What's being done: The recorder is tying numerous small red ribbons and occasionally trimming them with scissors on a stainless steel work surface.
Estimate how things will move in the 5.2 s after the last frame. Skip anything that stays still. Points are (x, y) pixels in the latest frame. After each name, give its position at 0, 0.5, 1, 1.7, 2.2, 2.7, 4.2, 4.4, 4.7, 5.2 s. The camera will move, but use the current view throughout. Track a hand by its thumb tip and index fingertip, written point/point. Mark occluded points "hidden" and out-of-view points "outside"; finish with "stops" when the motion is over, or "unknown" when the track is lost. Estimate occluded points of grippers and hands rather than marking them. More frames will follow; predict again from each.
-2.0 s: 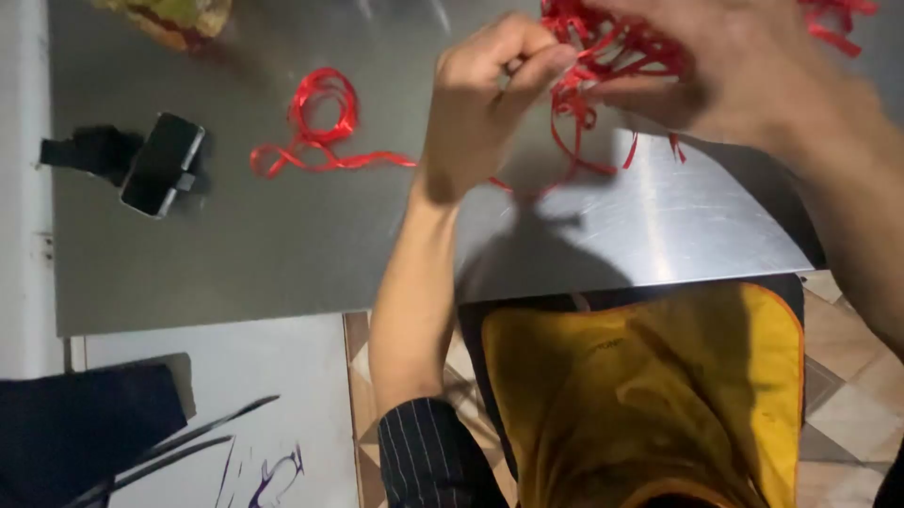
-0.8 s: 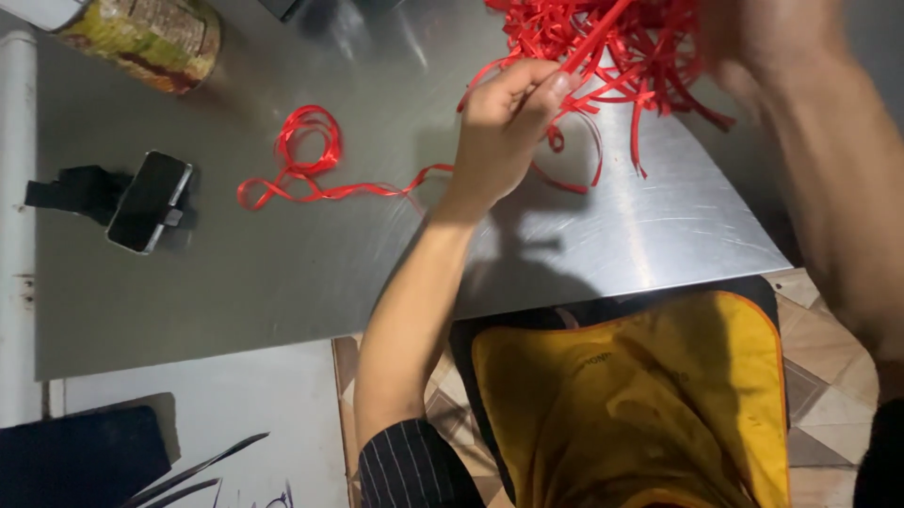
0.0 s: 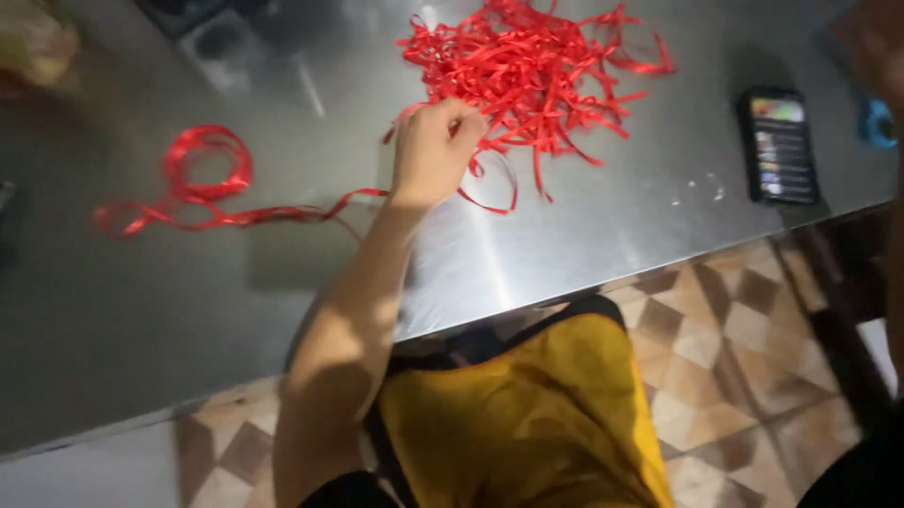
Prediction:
blue-handled scissors: (879, 121) hidden hidden (583, 139) (539, 155) (519, 140) hidden hidden hidden hidden
long coiled red ribbon: (219, 195) (224, 200) (238, 184) (246, 181) (249, 194) (240, 197) (264, 218) (266, 213) (240, 223) (232, 223)
small red ribbon bow: (477, 124) (470, 105) (486, 54) (505, 50) (478, 49) (497, 68) (476, 167) stops
left hand: (477, 116)/(474, 122) (460, 97)/(466, 102) (476, 52)/(488, 61) (506, 65)/(505, 75) (474, 65)/(472, 85) (490, 76)/(484, 87) (576, 336)/(594, 323) (551, 294)/(577, 273) (468, 205)/(487, 191) (461, 108)/(470, 103)

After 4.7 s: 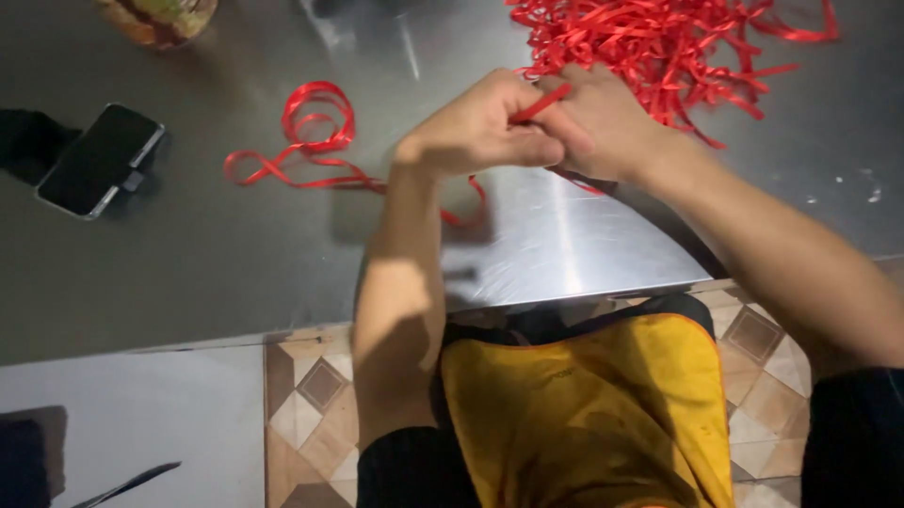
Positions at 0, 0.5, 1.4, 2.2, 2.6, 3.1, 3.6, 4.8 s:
long coiled red ribbon: (328, 150) (317, 152) (330, 133) (335, 128) (340, 125) (333, 133) stops
left hand: (558, 158)/(579, 146) (565, 52)/(574, 47) (561, 55)/(568, 39) (560, 53)/(567, 37) (571, 58)/(575, 53) (562, 63)/(559, 38) (565, 67)/(564, 62) (559, 68)/(560, 66)
right hand: (548, 145)/(543, 125) (651, 15)/(650, 14) (611, 38)/(599, 47) (628, 17)/(617, 43) (606, 38)/(579, 74) (602, 47)/(599, 53) (588, 54)/(586, 45) (579, 62)/(576, 57)

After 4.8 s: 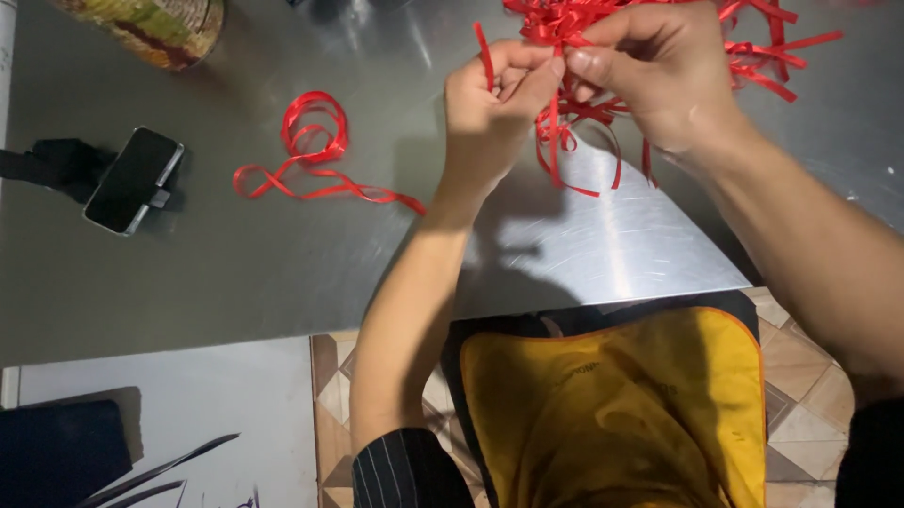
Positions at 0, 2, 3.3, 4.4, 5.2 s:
long coiled red ribbon: (323, 159) (328, 159) (330, 154) (381, 98) (353, 120)
left hand: (556, 66)/(558, 63) (562, 107)/(557, 52) (534, 72)/(535, 63) (429, 104)/(399, 1) (554, 93)/(564, 79)
right hand: (578, 57)/(575, 52) (621, 77)/(584, 45) (619, 78)/(616, 25) (675, 37)/(658, 23) (614, 47)/(607, 47)

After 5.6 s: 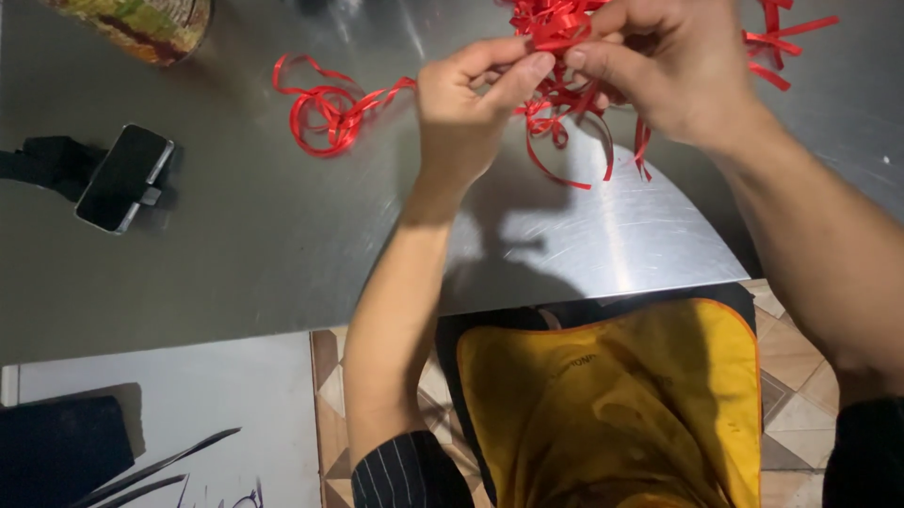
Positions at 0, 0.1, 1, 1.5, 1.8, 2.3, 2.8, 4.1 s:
left hand: (541, 68)/(545, 51) (544, 68)/(548, 48) (552, 71)/(557, 62) (551, 103)/(558, 65) (545, 107)/(566, 56) (547, 79)/(550, 63) (550, 72)/(540, 48) (551, 72)/(559, 57)
right hand: (579, 53)/(576, 51) (580, 63)/(579, 56) (573, 60)/(574, 47) (632, 29)/(630, 16) (653, 20)/(650, 16) (602, 27)/(601, 23) (578, 65)/(569, 62) (573, 63)/(591, 31)

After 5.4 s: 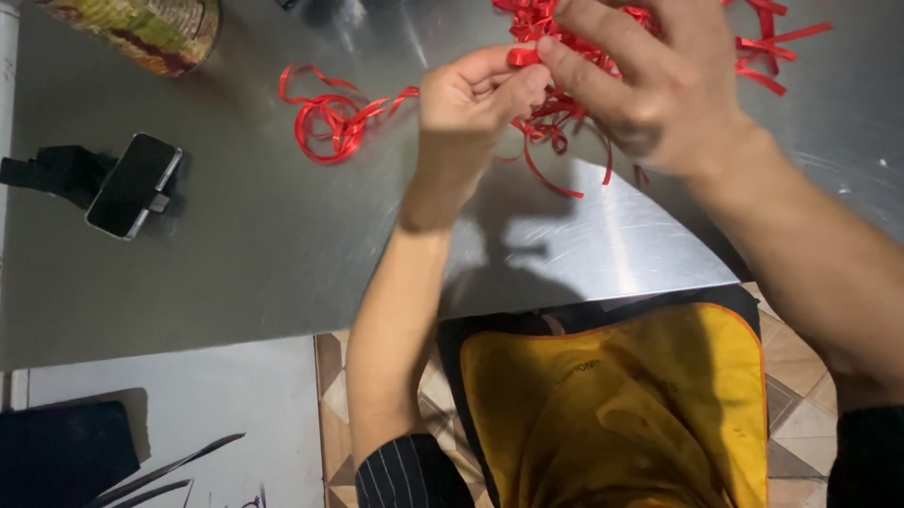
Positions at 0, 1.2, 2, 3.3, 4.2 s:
left hand: (537, 75)/(544, 59) (551, 93)/(553, 78) (538, 71)/(535, 56) (541, 70)/(537, 48) (546, 99)/(541, 71)
right hand: (581, 84)/(559, 50) (587, 61)/(586, 50) (577, 68)/(568, 63) (581, 61)/(575, 63) (568, 95)/(571, 88)

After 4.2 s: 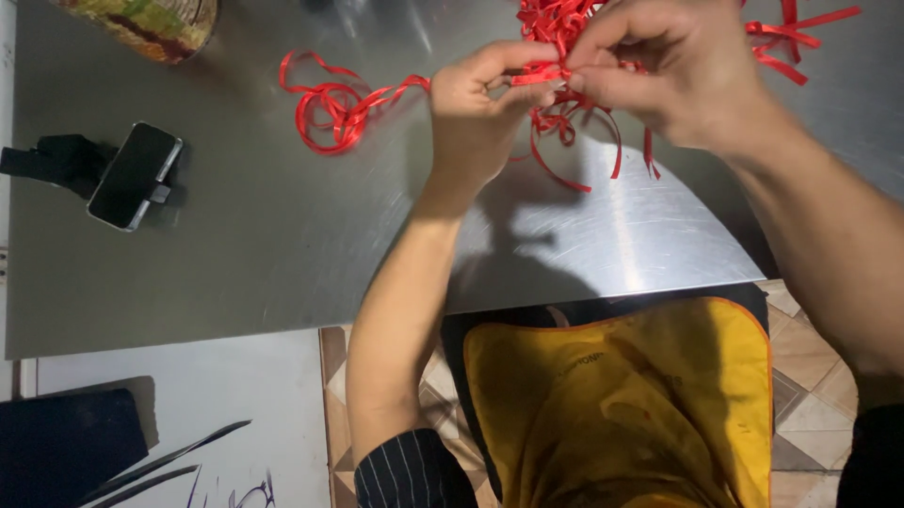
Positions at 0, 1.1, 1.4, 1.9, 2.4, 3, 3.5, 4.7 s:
left hand: (554, 84)/(549, 54) (537, 48)/(542, 25) (551, 53)/(561, 25) (520, 37)/(543, 23) (540, 47)/(559, 20) (542, 67)/(537, 6) (547, 72)/(555, 26) (542, 63)/(551, 75)
right hand: (577, 79)/(581, 72) (592, 37)/(600, 23) (589, 33)/(583, 28) (583, 51)/(582, 38) (567, 81)/(587, 46) (581, 47)/(566, 43) (572, 63)/(571, 52) (590, 71)/(587, 71)

